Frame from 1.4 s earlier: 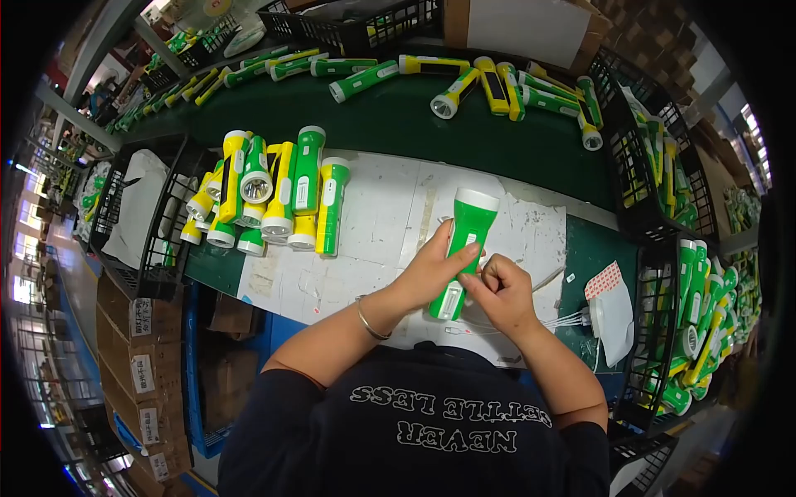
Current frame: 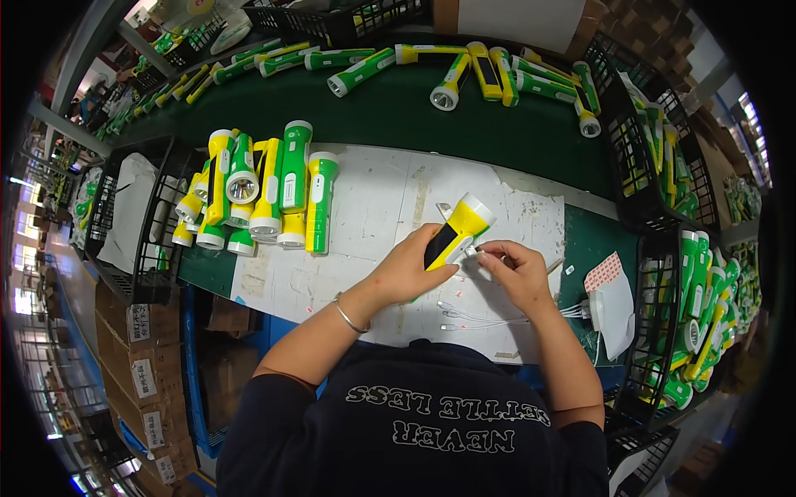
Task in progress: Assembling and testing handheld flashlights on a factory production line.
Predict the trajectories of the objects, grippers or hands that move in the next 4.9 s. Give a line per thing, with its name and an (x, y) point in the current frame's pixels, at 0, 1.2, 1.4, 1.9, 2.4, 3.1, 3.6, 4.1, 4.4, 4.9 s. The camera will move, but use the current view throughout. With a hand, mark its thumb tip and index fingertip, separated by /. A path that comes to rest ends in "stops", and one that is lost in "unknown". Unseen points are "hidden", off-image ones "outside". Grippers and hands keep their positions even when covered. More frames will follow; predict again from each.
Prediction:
green and yellow flashlight: (453, 236) (638, 131) (670, 151) hidden hidden hidden hidden hidden hidden hidden
green and yellow flashlight: (583, 112) (583, 112) (583, 112) (591, 120) (516, 225) (475, 278) (477, 286) (471, 291) (464, 291) (462, 292)
left hand: (452, 272)/(443, 235) (448, 230)/(449, 201) (458, 234)/(463, 212) (453, 223)/(458, 211) (507, 256)/(500, 193) outside (490, 488)/(496, 469) outside/(495, 479) outside/(508, 477) outside
right hand: (482, 261)/(481, 251) (621, 160)/(633, 167) (660, 169)/(673, 182) (577, 150)/(588, 130) (560, 230)/(551, 191) (524, 278)/(520, 241) (524, 279)/(524, 245) (521, 284)/(519, 249) (511, 283)/(511, 248) (510, 283)/(507, 248)

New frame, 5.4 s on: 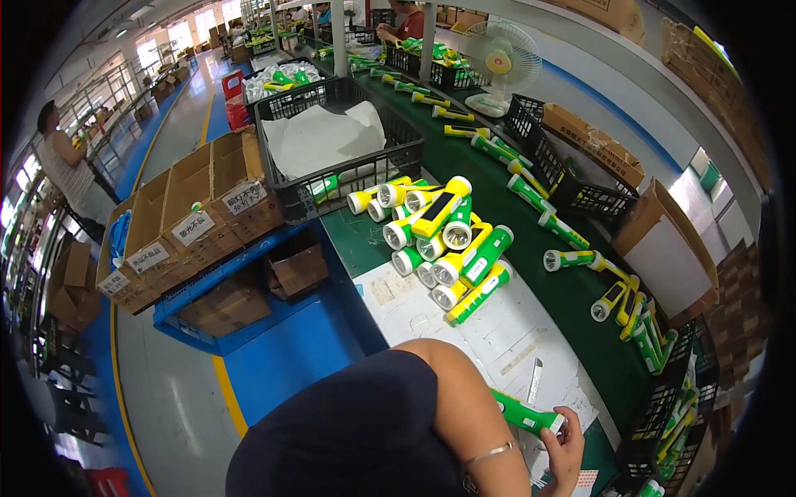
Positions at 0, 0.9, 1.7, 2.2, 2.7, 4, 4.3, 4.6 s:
green and yellow flashlight: (525, 414) (525, 420) (528, 420) (550, 457) (503, 410) (526, 395) (518, 380) (521, 390)
right hand: (542, 433)/(556, 413) (541, 438)/(555, 416) (547, 439)/(560, 418) (555, 442)/(566, 421) (555, 411)/(560, 403) (507, 427)/(514, 430) (480, 436)/(492, 440) (532, 407)/(538, 427)

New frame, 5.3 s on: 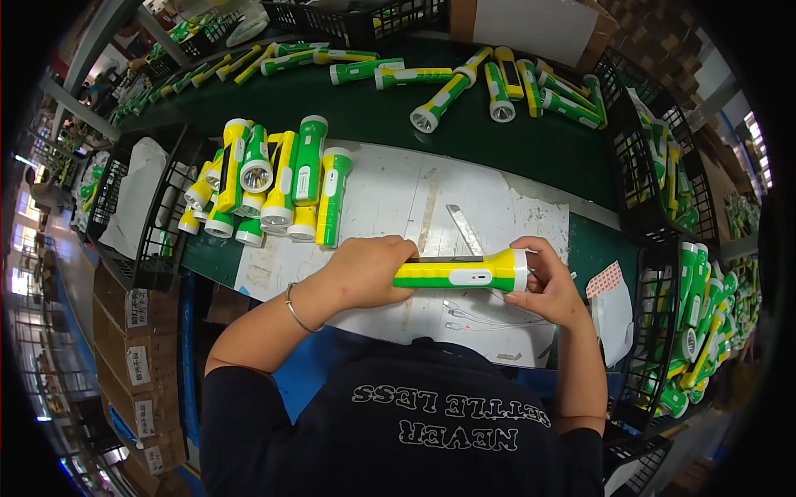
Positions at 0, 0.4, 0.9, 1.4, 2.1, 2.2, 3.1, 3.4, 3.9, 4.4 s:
green and yellow flashlight: (458, 272) (455, 258) (479, 249) (481, 249) (491, 222) (559, 201) hidden hidden hidden hidden
green and yellow flashlight: (439, 102) (439, 102) (439, 102) (439, 102) (439, 102) (439, 102) (468, 122) (473, 228) (462, 264) (463, 261)
white charging cable: (516, 312) (497, 295) (525, 285) (522, 286) (515, 306) stops
left hand: (411, 293)/(409, 264) (459, 292)/(456, 261) (473, 287)/(466, 245) (469, 277)/(465, 236) (486, 248)/(489, 223) (473, 243)/(478, 212) (443, 250)/(435, 218) (472, 246)/(472, 207) (466, 234)/(481, 249) (470, 232)/(481, 240)
right hand: (504, 304)/(512, 249) (476, 283)/(488, 270) (504, 267)/(504, 271) (500, 266)/(499, 274) (482, 282)/(494, 255) (544, 245)/(557, 227) (450, 160)/(459, 125) (507, 211)/(492, 196) (521, 270)/(511, 262) (492, 291)/(494, 289)

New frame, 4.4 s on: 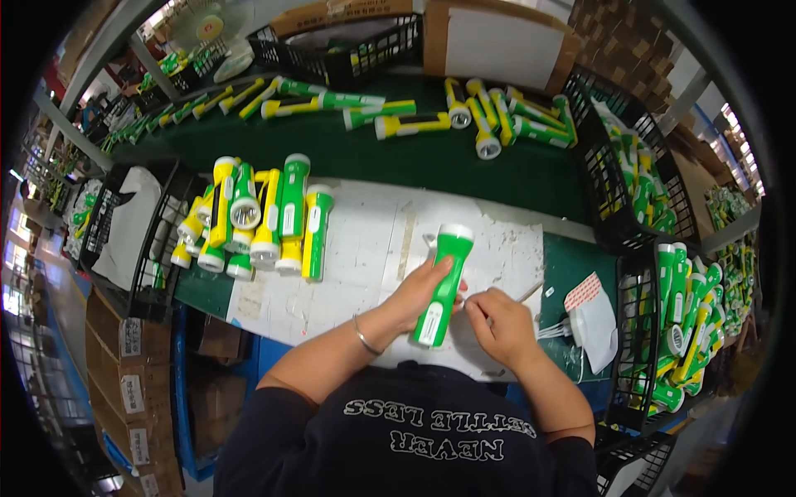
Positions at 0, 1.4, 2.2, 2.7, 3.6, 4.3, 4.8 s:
green and yellow flashlight: (442, 286) (454, 286) (440, 274) (451, 275) (454, 277) (633, 161) hidden
white charging cable: (489, 325) (489, 325) (475, 312) (492, 300) (499, 307) (492, 324) (492, 324)
left hand: (446, 258)/(457, 265) (452, 311)/(449, 278) (430, 310)/(423, 275) (444, 307)/(434, 272) (438, 294)/(435, 265) (448, 277)/(448, 255) (449, 287)/(450, 270)
right hand: (470, 311)/(471, 309) (473, 298)/(474, 261) (453, 301)/(463, 292) (474, 289)/(475, 291) (471, 295)/(472, 298) (614, 187)/(626, 200) (489, 174)/(493, 139)

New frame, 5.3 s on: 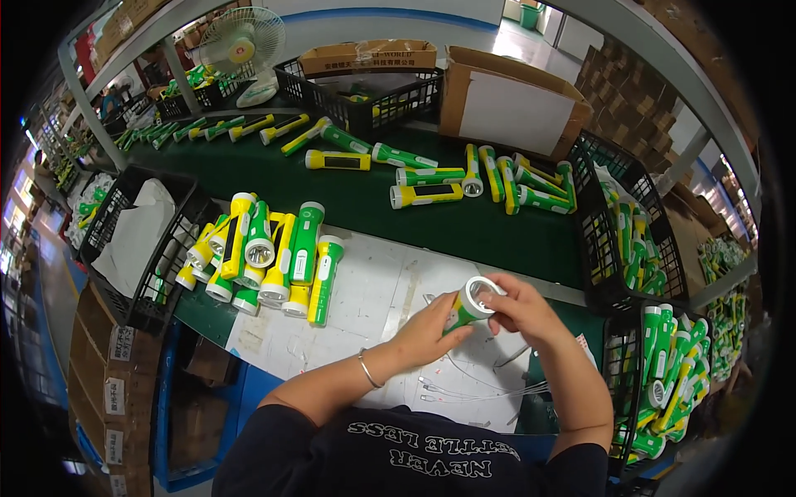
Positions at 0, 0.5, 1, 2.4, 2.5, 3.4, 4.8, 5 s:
green and yellow flashlight: (463, 311) (440, 348) (443, 341) (443, 344) (442, 345) (456, 333) (639, 240) (638, 241)
green and yellow flashlight: (325, 281) (325, 281) (325, 281) (325, 281) (325, 281) (325, 281) (333, 273) (369, 274)
white charging cable: (479, 380) (479, 380) (479, 380) (479, 380) (479, 380) (489, 363) (483, 383) (483, 383)
left hand: (466, 333)/(458, 290) (445, 320)/(456, 330) (451, 317)/(457, 319) (393, 357)/(400, 333) (393, 360)/(398, 336) (451, 365)/(445, 332) (362, 294)/(354, 258) (370, 290)/(361, 253)
right hand: (485, 295)/(478, 287) (486, 340)/(478, 327) (462, 366)/(467, 365) (487, 370)/(495, 324) (486, 371)/(493, 325) (474, 346)/(473, 350) (639, 267)/(652, 273) (637, 259)/(651, 258)

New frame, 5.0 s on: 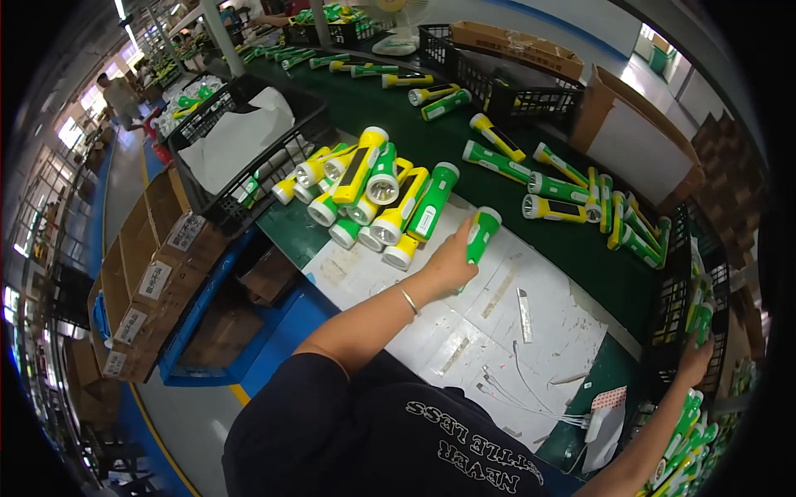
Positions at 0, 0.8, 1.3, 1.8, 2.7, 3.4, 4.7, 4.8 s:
green and yellow flashlight: (473, 248) (515, 341) (525, 336) (525, 330) (534, 316) (534, 304) (495, 292) (495, 292)
left hand: (465, 265)/(468, 227) (524, 317)/(526, 331) (529, 315)/(532, 320) (525, 310)/(531, 312) (532, 312)/(535, 292) (536, 294)/(537, 269) (472, 265)/(497, 252) (465, 260)/(498, 250)
right hand: (692, 334)/(702, 339) (525, 373)/(529, 366) (515, 367)/(521, 371) (503, 356)/(521, 372) (501, 370)/(512, 358) (484, 390)/(488, 387) (493, 366)/(489, 359) (501, 368)/(497, 359)

